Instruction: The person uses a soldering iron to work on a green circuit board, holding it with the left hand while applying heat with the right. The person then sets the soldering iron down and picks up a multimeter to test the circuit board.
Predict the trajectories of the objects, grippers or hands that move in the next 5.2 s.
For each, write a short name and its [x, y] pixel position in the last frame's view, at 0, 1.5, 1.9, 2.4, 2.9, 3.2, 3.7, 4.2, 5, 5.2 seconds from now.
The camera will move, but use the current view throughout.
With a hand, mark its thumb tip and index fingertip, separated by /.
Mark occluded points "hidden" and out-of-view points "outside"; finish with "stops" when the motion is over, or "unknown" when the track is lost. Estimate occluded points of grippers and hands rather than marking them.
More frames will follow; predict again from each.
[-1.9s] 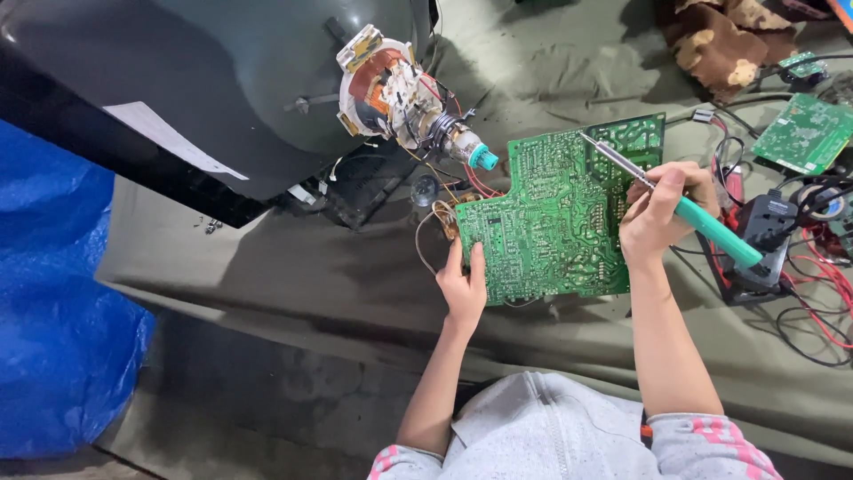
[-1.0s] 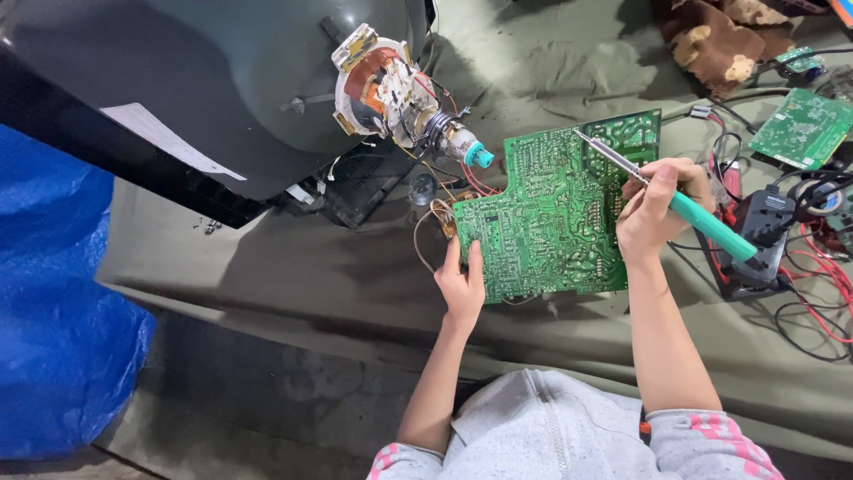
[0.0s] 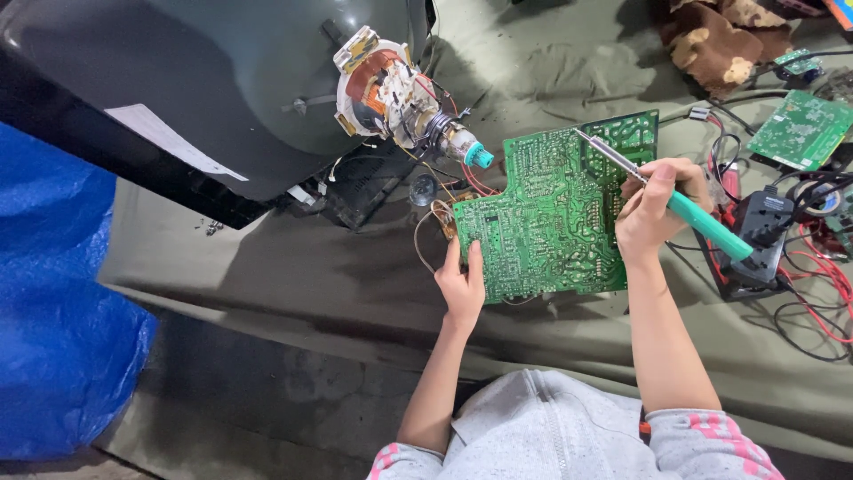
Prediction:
teal-handled soldering iron: [669, 199] [669, 198] [669, 198] [669, 199] [673, 203] [690, 217] [720, 236] [738, 249] [599, 254] [581, 246]
left hand: [475, 247]/[467, 232] [475, 247]/[464, 229] [475, 248]/[465, 231] [474, 248]/[468, 235] [476, 249]/[467, 233] [475, 245]/[470, 235] [476, 242]/[467, 221] [475, 227]/[474, 216] [461, 225]/[464, 216] [461, 228]/[467, 215]
right hand: [670, 165]/[649, 176] [668, 165]/[647, 177] [670, 168]/[650, 178] [669, 166]/[648, 178] [675, 169]/[652, 184] [707, 187]/[668, 201] [734, 207]/[691, 227] [761, 228]/[714, 244] [571, 246]/[574, 248] [554, 228]/[558, 241]

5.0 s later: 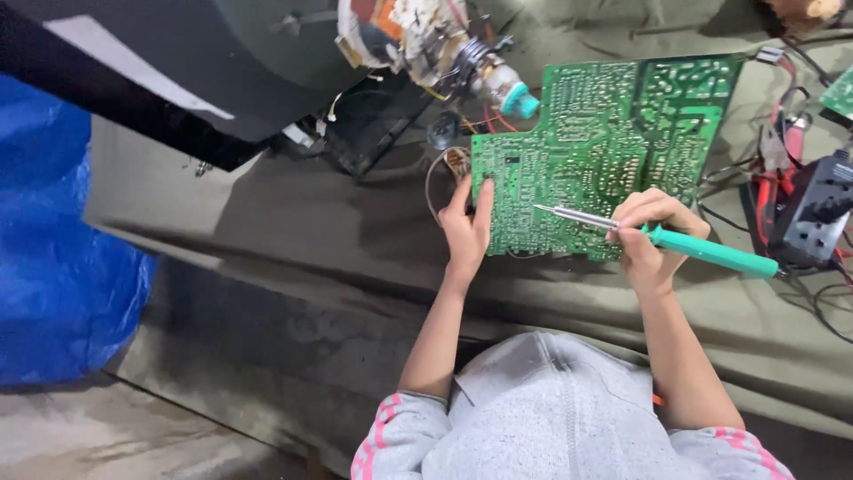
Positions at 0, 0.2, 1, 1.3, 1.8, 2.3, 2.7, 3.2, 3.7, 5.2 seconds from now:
teal-handled soldering iron: [656, 236] [637, 227] [638, 212] stops
right hand: [624, 224]/[623, 225] [608, 203]/[607, 217] [625, 180]/[622, 195] stops

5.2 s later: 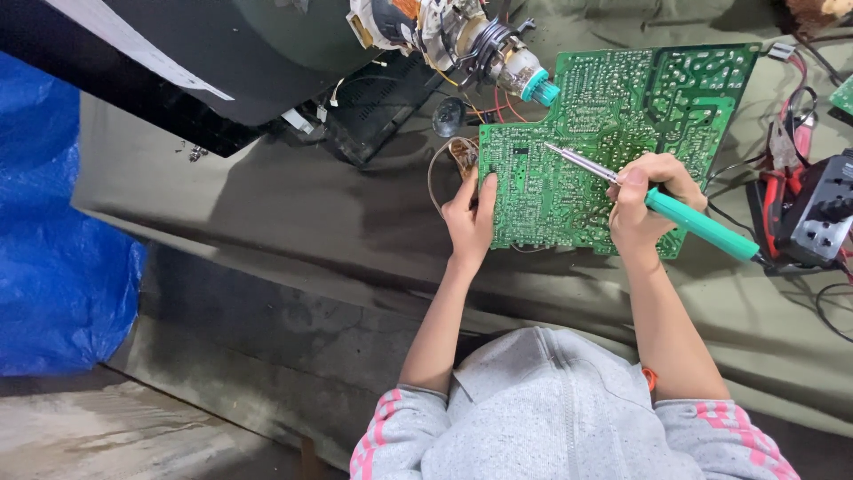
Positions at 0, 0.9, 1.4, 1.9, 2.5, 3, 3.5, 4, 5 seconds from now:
teal-handled soldering iron: [652, 199] [654, 199] [654, 199] [655, 200] [654, 200] [659, 200] [770, 217] [759, 233] outside
left hand: [491, 183]/[489, 162] [491, 182]/[487, 158] [491, 182]/[487, 158] [492, 182]/[486, 158] [490, 182]/[487, 157] [492, 183]/[490, 160] [493, 182]/[494, 155] [502, 170]/[507, 191] [501, 171]/[502, 195]
right hand: [635, 165]/[630, 179] [639, 168]/[631, 180] [640, 166]/[629, 182] [640, 166]/[629, 182] [639, 166]/[629, 185] [646, 165]/[634, 183] [772, 178]/[743, 201] [758, 203]/[728, 222] outside

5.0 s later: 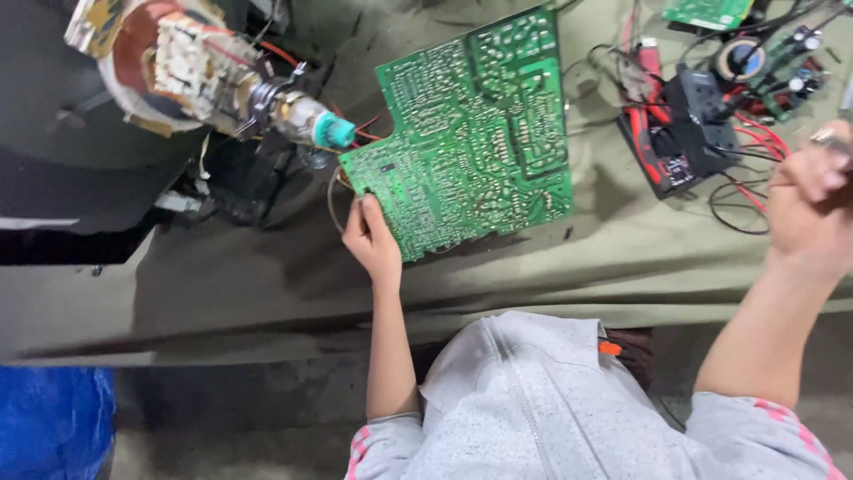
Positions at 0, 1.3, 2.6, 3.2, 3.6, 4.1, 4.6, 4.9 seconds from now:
teal-handled soldering iron: [837, 144] outside [804, 143] stops
black power strip: [702, 120] [811, 54] [825, 81] stops
red-handled pliers: [642, 113] [642, 113] [642, 113] [599, 77] [573, 61] [577, 52] stops
black multimeter: [662, 155] [662, 155] [662, 155] [662, 155] [662, 155] [651, 140] [630, 154] [630, 154]
red and black test leads: [750, 180] [750, 180] [750, 180] [750, 180] [750, 180] [750, 180] [750, 180] [727, 197]
left hand: [367, 202]/[380, 221] [368, 204]/[379, 229] [368, 203]/[381, 223] [366, 213]/[376, 238] [362, 211]/[377, 224] [369, 207]/[385, 216] [368, 205]/[354, 188] [389, 267]/[368, 242]
right hand: outside/[852, 170] outside [680, 150]/[730, 104] [586, 106]/[634, 66] [578, 65]/[587, 41] [614, 158]/[673, 98] [743, 161]/[766, 133] [710, 216]/[726, 205]

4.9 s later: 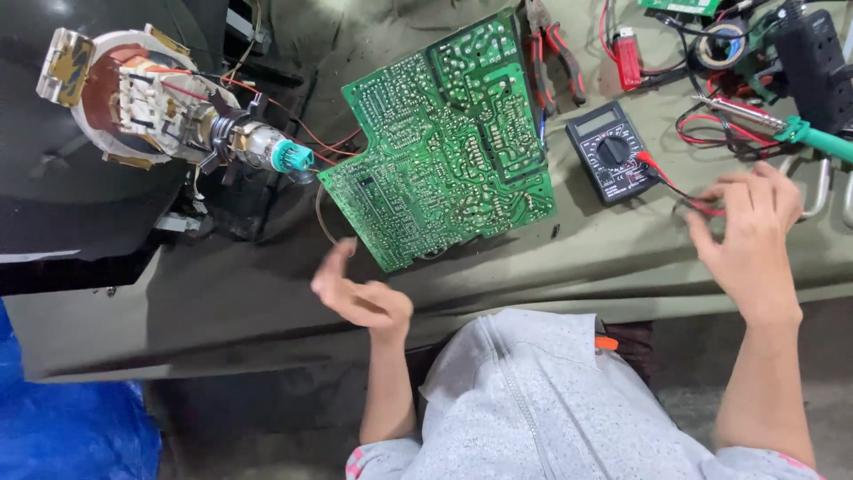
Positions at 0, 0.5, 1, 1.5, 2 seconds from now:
red and black test leads: [706, 193] [692, 209] [692, 209] [692, 209] [686, 215]
left hand: [359, 282]/[337, 259] [602, 221]/[621, 191] [599, 203]/[610, 194] stops
right hand: [693, 213]/[708, 201] [621, 152]/[603, 147] [630, 144]/[610, 146] [655, 156]/[653, 141] [654, 244]/[665, 237]

